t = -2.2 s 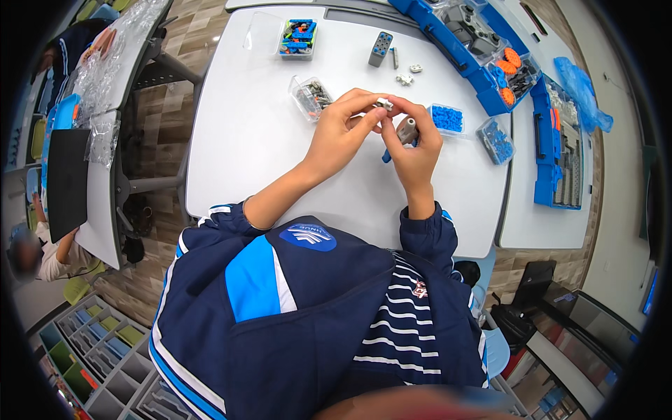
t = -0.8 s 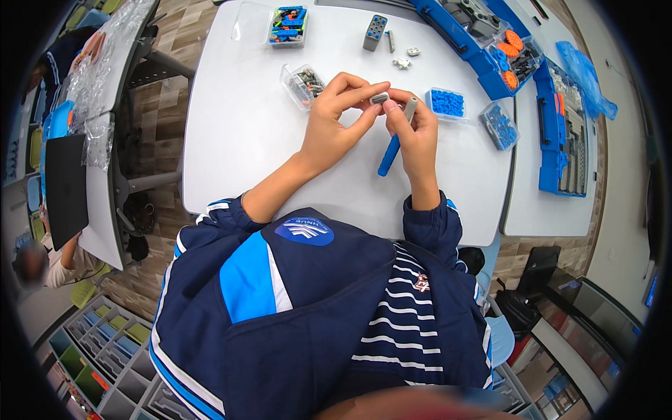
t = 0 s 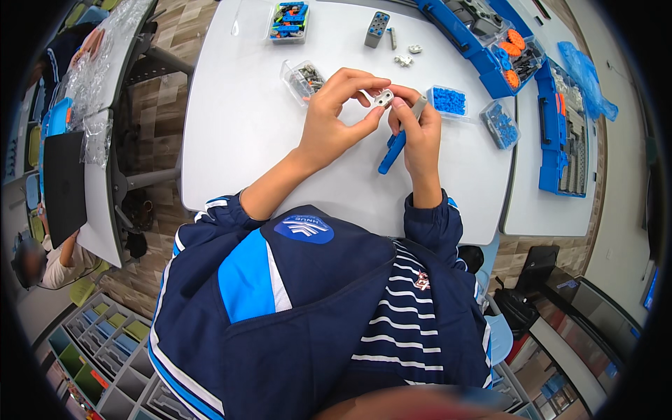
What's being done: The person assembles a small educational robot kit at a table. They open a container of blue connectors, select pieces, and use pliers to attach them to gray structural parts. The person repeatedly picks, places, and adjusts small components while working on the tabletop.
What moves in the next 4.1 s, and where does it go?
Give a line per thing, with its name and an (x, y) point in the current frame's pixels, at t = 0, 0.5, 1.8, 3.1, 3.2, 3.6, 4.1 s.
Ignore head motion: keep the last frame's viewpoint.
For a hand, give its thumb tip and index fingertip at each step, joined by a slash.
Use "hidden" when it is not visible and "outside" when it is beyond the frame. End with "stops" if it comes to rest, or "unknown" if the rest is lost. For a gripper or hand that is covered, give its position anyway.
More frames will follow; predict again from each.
blue-handled gray pliers: (404, 130) (431, 127) (427, 115) (436, 117) (434, 116) (425, 120) (428, 117)
small white connector block: (383, 99) (381, 118) (368, 97) (372, 92) stops
left hand: (379, 110)/(390, 84) (386, 128)/(390, 115) (379, 108)/(377, 92) (376, 100)/(380, 83) (374, 96)/(380, 77) stops
right hand: (394, 100)/(384, 88) (455, 96)/(428, 100) (418, 92)/(418, 92) (414, 103)/(424, 76) (406, 101)/(422, 73) (383, 104)/(390, 89) (385, 106)/(397, 100)

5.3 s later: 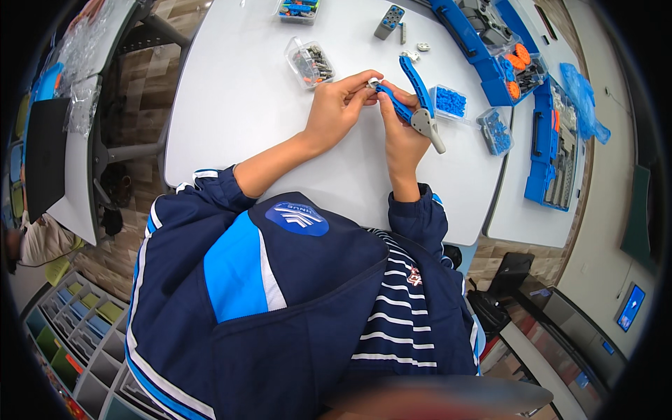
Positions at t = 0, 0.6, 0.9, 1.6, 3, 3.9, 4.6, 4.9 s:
blue-handled gray pliers: (419, 113) (435, 107) (437, 106) (425, 102) (391, 98) (386, 96) (407, 85) (407, 83)
left hand: (369, 90)/(380, 76) (377, 92)/(386, 78) (379, 95)/(386, 82) (369, 95)/(377, 85) (375, 95)/(383, 103) (373, 100)/(370, 110) outside outside
right hand: (382, 96)/(392, 94) (391, 92)/(401, 92) (393, 93)/(402, 95) (382, 92)/(391, 93) (378, 104)/(382, 88) (378, 105)/(383, 95) (401, 97)/(407, 89) (402, 97)/(407, 90)

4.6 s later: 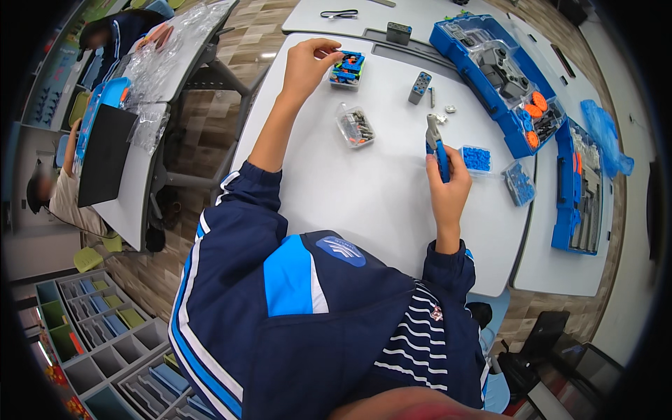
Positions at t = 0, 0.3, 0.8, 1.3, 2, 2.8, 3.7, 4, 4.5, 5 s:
blue-handled gray pliers: (436, 145) (436, 144) (429, 145) (425, 145) (429, 146) (429, 146) (429, 147) (426, 147) stops
left hand: (341, 55)/(341, 48) (348, 56)/(351, 45) (331, 48)/(333, 48) (324, 42)/(329, 43) (320, 53)/(321, 44) (332, 54)/(331, 48) (329, 52)/(331, 47) (334, 57)/(330, 53) (328, 55)/(327, 52) (326, 51)/(329, 48)
right hand: (431, 156)/(436, 149) (432, 156)/(437, 150) (429, 157)/(424, 154) stops

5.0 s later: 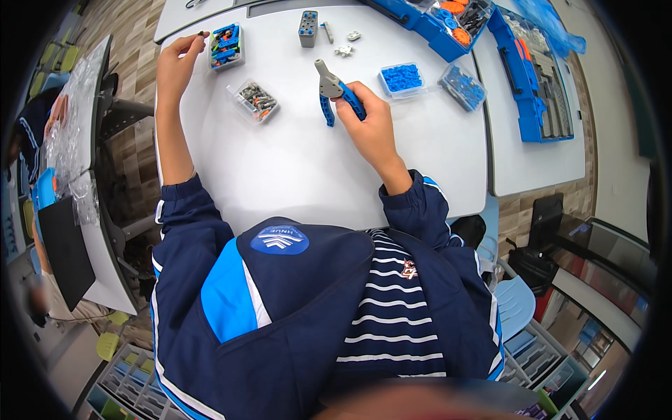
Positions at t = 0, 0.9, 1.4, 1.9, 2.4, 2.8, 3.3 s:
blue-handled gray pliers: (333, 89) (271, 87) (265, 90) (311, 46) (311, 68) (523, 44) hidden
small white connector block: hidden hidden hidden (306, 77) (406, 55) (489, 53) hidden
left hand: (200, 40)/(203, 35) (172, 57)/(170, 56) (202, 49)/(208, 34) (203, 75)/(197, 57) (312, 109)/(309, 83) (346, 108)/(357, 81) (369, 75)/(367, 45)
right hand: (337, 102)/(338, 100) (281, 100)/(288, 101) (282, 104)/(285, 101) (309, 71)/(305, 67) (308, 91)/(302, 83) (499, 55)/(501, 49) (556, 34)/(563, 48)

